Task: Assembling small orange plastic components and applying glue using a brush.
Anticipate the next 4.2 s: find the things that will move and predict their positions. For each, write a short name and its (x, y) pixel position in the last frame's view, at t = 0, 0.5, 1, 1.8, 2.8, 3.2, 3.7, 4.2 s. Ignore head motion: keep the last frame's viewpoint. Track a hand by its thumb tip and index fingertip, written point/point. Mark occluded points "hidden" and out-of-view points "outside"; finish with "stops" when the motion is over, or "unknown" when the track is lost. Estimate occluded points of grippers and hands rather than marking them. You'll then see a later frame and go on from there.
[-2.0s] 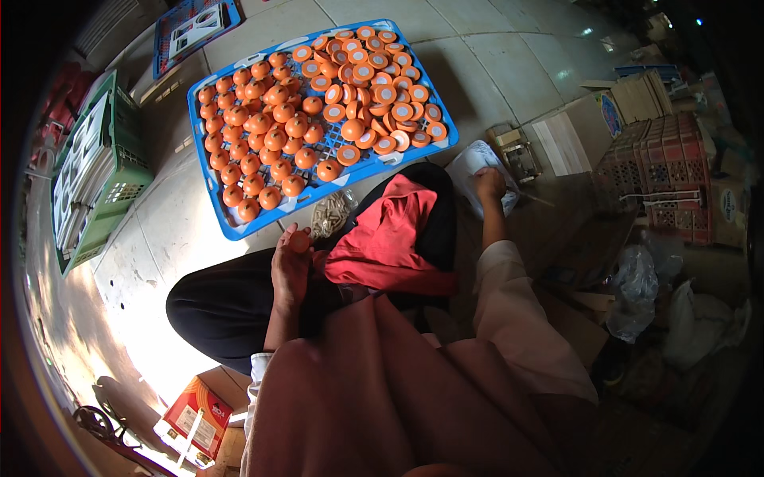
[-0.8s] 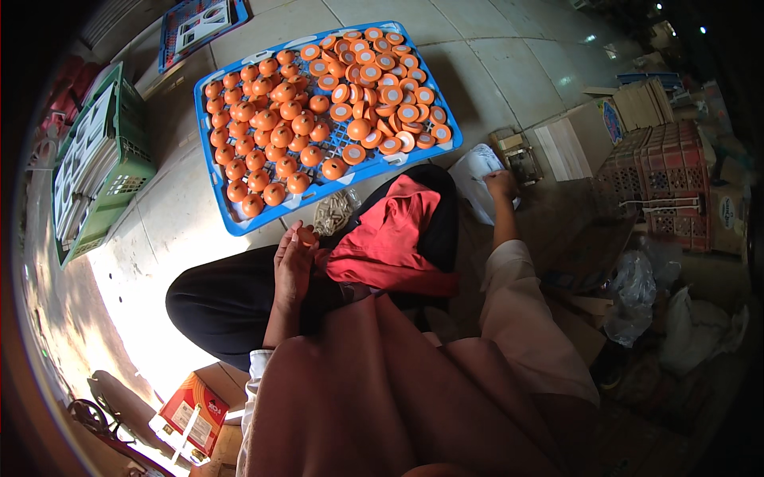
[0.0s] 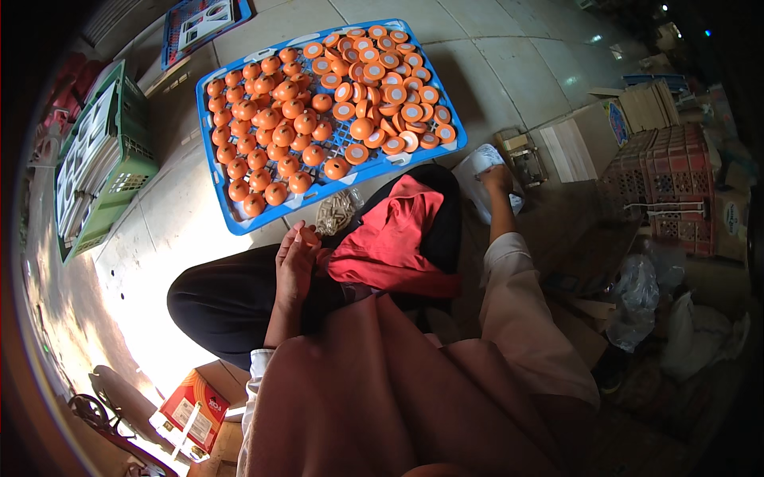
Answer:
small wooden peg: hidden (489, 174) (477, 171) (328, 226) stops
left hand: (297, 236)/(304, 224) (300, 237)/(304, 221) (308, 242)/(310, 223) (320, 249)/(314, 224) (307, 242)/(307, 223) (312, 241)/(314, 228) (304, 235)/(312, 237) (312, 242)/(316, 223)
right hand: (481, 175)/(485, 175) (484, 173)/(487, 172) (482, 171)/(479, 172) (341, 226)/(337, 220) (335, 231)/(334, 225) unknown

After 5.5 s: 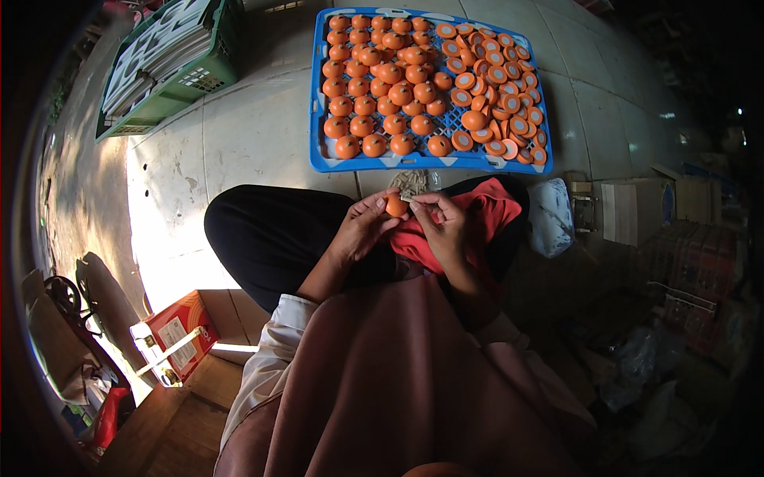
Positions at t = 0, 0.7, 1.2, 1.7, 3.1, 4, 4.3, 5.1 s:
orange dome piece: (396, 205) (396, 209) (399, 208) (396, 204) (424, 285) (439, 115) (443, 121) (444, 122)
red cloth: (477, 218) (477, 218) (477, 218) (477, 218) (506, 306) (477, 248) stops
left hand: (381, 198)/(399, 191) (383, 199)/(400, 195) (388, 207)/(400, 194) (384, 201)/(397, 190) (422, 279)/(425, 260) (400, 227)/(402, 220) (399, 225)/(401, 216) (418, 282)/(424, 272)
right hand: (414, 205)/(417, 200) (419, 211)/(416, 203) (414, 210)/(417, 204) (425, 210)/(430, 201) (470, 302)/(487, 286) (436, 126)/(443, 105) (447, 129)/(450, 115) (477, 143)/(473, 129)

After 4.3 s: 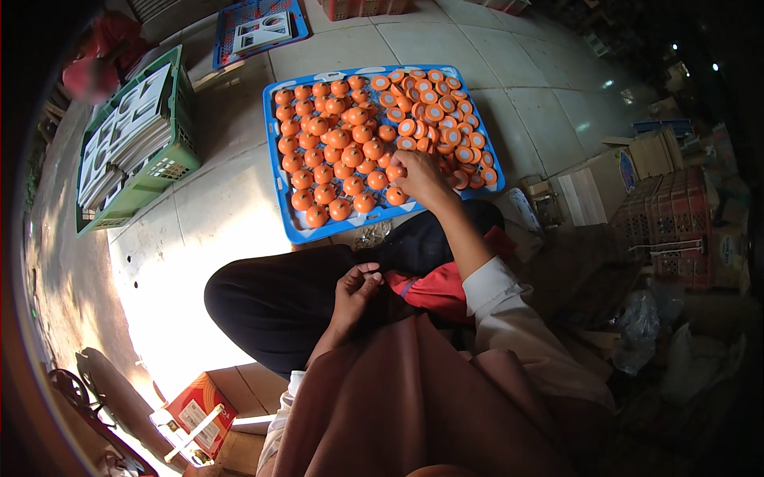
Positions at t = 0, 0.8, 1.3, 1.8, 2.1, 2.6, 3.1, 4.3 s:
orange dome piece: (396, 196) (396, 196) (396, 196) (396, 196) (396, 196) (396, 196) (393, 194) (347, 246)
left hand: (379, 274)/(378, 266) (409, 320)/(413, 310) (408, 319)/(410, 308) (408, 318)/(410, 306) (408, 318)/(411, 306) (407, 312)/(409, 305) (396, 287)/(397, 281) (354, 252)/(370, 253)
right hand: (400, 177)/(400, 164) (430, 182)/(423, 171) (429, 177)/(431, 167) (421, 165)/(424, 152) (435, 191)/(442, 179) (416, 200)/(421, 191) (390, 201)/(396, 184) (355, 239)/(354, 232)

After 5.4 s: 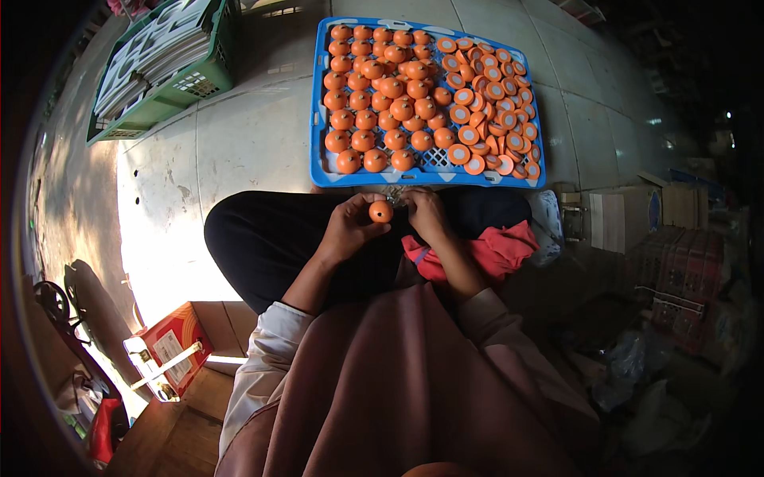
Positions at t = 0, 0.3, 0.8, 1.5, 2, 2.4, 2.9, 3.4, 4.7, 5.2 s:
orange dome piece: (381, 212) (372, 202) (381, 205) (388, 208) (387, 212) (387, 214) (392, 217) (393, 217) (397, 224) (397, 226)
small wooden peg: hidden hidden (400, 193) (395, 208) (395, 211) (396, 212) (397, 215) (398, 216) hidden (561, 211)
left hand: (388, 228)/(385, 202) (380, 212)/(375, 193) (381, 211)/(384, 192) (383, 208)/(389, 197) (383, 209)/(391, 197) (384, 208)/(389, 201) (380, 201)/(395, 203) (386, 212)/(398, 203) (391, 220)/(402, 211) (393, 225)/(401, 214)
right hand: (413, 202)/(407, 195) (411, 197)/(411, 198) (408, 201)/(407, 191) (402, 210)/(402, 202) (402, 210)/(396, 198) (414, 210)/(412, 193) (410, 212)/(405, 200) (405, 219)/(399, 209) (409, 225)/(408, 221) (559, 214)/(561, 209)

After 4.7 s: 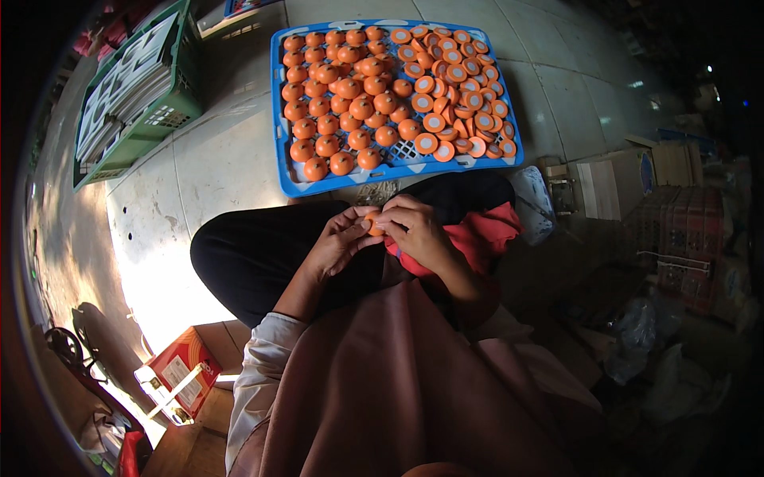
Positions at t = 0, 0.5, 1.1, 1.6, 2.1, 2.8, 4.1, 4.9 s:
orange dome piece: (374, 223) (375, 225) (374, 222) (374, 223) (373, 223) (379, 221) (368, 207) (370, 209)
small wooden peg: hidden (545, 185) (528, 177) (521, 178) (526, 180) (535, 184) (377, 202) (376, 206)
left hand: (367, 220)/(377, 210) (370, 224)/(377, 212) (369, 220)/(375, 208) (369, 220)/(374, 209) (368, 220)/(373, 209) (369, 218)/(376, 207) (360, 208)/(367, 192) (357, 204)/(371, 197)
right hand: (383, 222)/(381, 219) (544, 189)/(545, 184) (535, 176)/(535, 176) (527, 177)/(527, 176) (520, 177)/(522, 176) (537, 182)/(538, 185) (388, 202)/(393, 198) (387, 212)/(390, 207)

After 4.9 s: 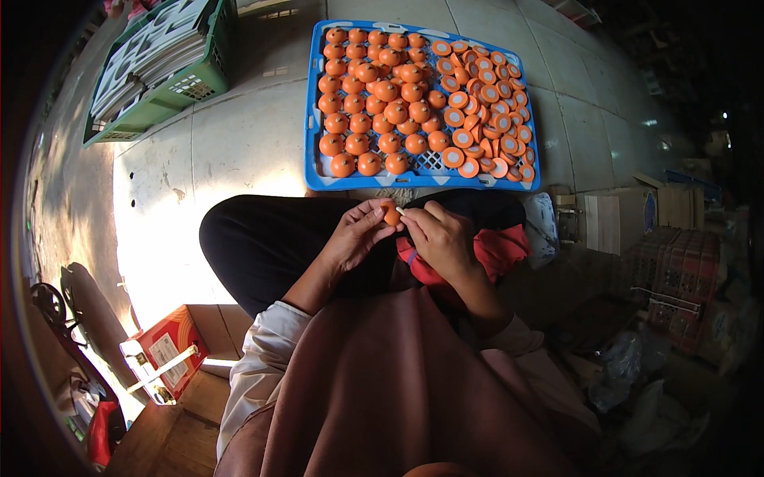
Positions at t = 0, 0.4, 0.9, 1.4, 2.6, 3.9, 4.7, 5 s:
small wooden peg: (400, 211) (400, 216) (404, 218) (532, 193) (532, 218) (401, 214) stops
right hand: (410, 219)/(413, 214) (412, 219)/(412, 215) (408, 218)/(412, 216) (540, 200)/(540, 196) (535, 215)/(537, 217) (412, 208)/(409, 207) (406, 215)/(407, 210) (414, 214)/(412, 209)

